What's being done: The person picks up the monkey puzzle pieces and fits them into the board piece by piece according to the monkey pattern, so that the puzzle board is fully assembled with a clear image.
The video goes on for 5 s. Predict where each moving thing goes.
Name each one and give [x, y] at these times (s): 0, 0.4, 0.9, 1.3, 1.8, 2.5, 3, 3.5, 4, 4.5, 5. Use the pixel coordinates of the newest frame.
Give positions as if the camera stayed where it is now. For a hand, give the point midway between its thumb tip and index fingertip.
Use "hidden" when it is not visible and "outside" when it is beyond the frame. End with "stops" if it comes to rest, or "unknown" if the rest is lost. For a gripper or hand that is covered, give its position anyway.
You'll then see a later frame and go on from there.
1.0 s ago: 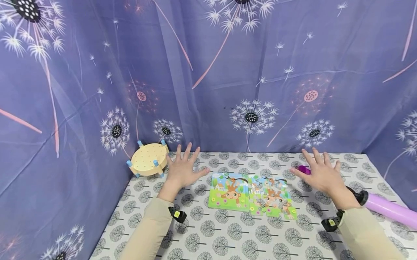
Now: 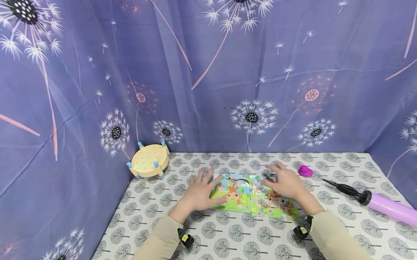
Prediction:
sky and leaves corner puzzle piece: [256, 181] [256, 181] [255, 179] [255, 179] [248, 178] [220, 178] stops
left hand: [225, 186] [226, 195] unknown
right hand: [265, 173] [257, 180] [257, 181] [259, 179] [253, 175] [229, 176] [225, 178] [232, 174] [255, 172] [269, 180] [272, 182]

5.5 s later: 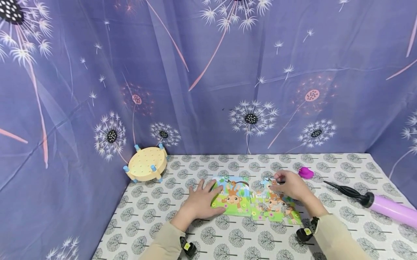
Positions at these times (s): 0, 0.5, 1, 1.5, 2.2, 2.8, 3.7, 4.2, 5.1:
monkey tail and branch puzzle piece: [267, 183] [268, 183] [268, 183] [262, 180] [233, 183] stops
right hand: [274, 184] [276, 182] [277, 183] [270, 180] [240, 181] [236, 181] [237, 181] [247, 178] [285, 185]

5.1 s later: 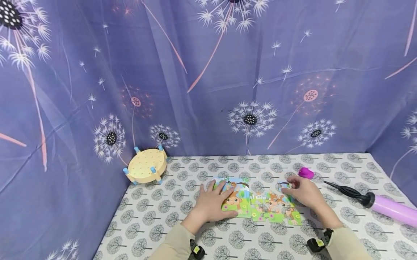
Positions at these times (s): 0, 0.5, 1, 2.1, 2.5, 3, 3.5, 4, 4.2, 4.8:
sky and curved branch corner puzzle piece: [284, 187] [284, 186] [283, 186] [254, 184] [242, 185] stops
right hand: [285, 185] [286, 186] [289, 183] [259, 180] [249, 182] [246, 183] [249, 183] [257, 187] [259, 190] [260, 199]

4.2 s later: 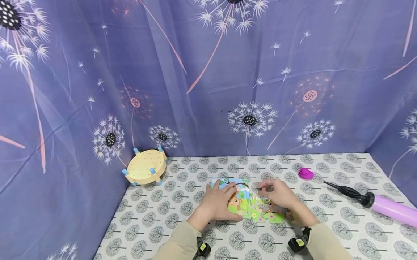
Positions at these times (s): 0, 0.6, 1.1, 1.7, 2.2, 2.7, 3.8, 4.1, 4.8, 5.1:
white house and grass puzzle piece: [258, 198] [258, 198] [257, 198] [257, 199] [252, 195] [223, 192] [219, 194] stops
left hand: [242, 202] [240, 202] [231, 201] [223, 200] unknown
right hand: [259, 191] [260, 199] [261, 199] [263, 197] [258, 192] [237, 193] [227, 194] [230, 192] [259, 186] [271, 191]

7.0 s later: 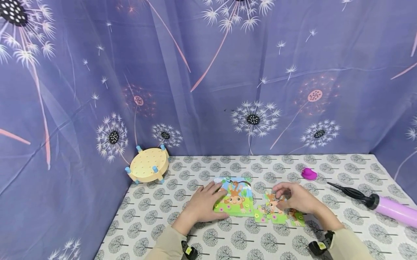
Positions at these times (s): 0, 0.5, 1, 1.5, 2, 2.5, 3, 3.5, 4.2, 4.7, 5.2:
monkey face center puzzle piece: [272, 201] [272, 201] [271, 200] [271, 199] [258, 195] [236, 195] stops
right hand: [276, 199] [275, 202] [276, 202] [274, 196] [262, 191] [243, 191] [237, 192] [237, 192] [266, 188] [288, 199] [291, 202]

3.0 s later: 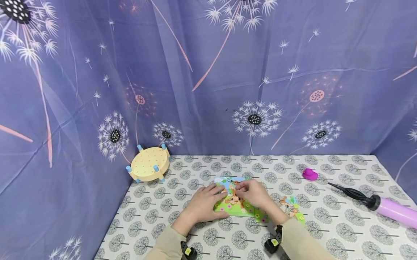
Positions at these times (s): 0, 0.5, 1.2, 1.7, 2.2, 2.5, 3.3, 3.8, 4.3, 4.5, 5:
right hand: [238, 192] [238, 191] [267, 188] [289, 199] [292, 202] [293, 202] [295, 203] [293, 201] [293, 201] [293, 201] [295, 198]

